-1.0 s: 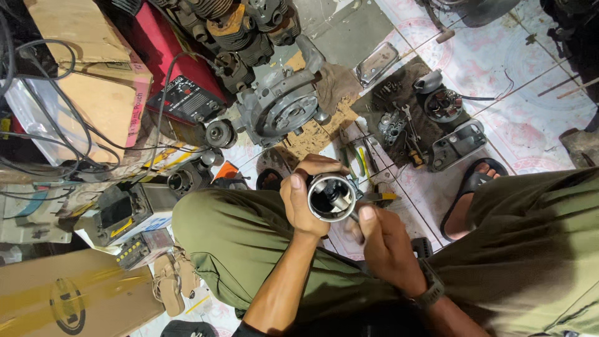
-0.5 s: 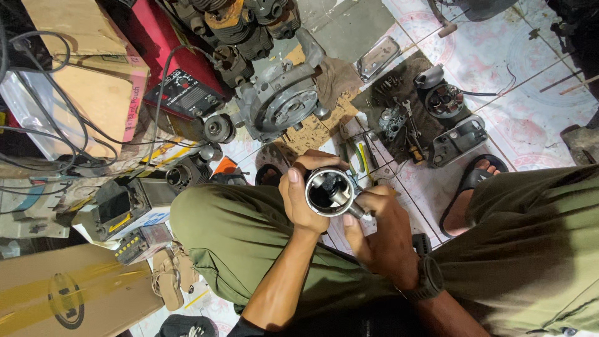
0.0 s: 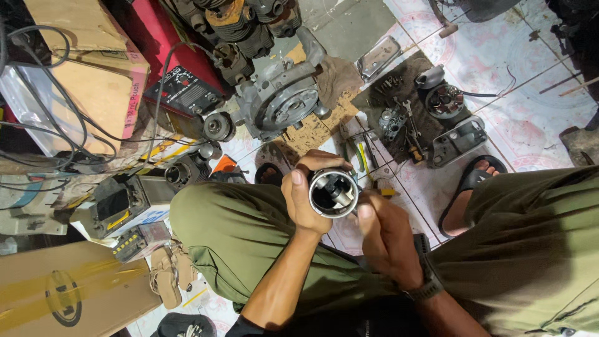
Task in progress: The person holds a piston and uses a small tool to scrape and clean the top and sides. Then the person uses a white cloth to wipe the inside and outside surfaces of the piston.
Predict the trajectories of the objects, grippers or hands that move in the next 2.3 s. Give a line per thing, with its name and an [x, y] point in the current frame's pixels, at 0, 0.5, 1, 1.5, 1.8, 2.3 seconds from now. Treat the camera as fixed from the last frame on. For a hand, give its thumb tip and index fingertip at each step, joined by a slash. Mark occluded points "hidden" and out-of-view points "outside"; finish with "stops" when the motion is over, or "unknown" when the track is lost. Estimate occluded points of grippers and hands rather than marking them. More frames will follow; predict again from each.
small metal scraping tool: [359, 200] [363, 205] [362, 208] [362, 208] [361, 209] [357, 214]
right hand: [364, 206]/[366, 228] [355, 213]/[359, 205] [351, 218]/[360, 201] [358, 215]/[355, 216] [356, 218]/[361, 207] [366, 211]/[362, 228]

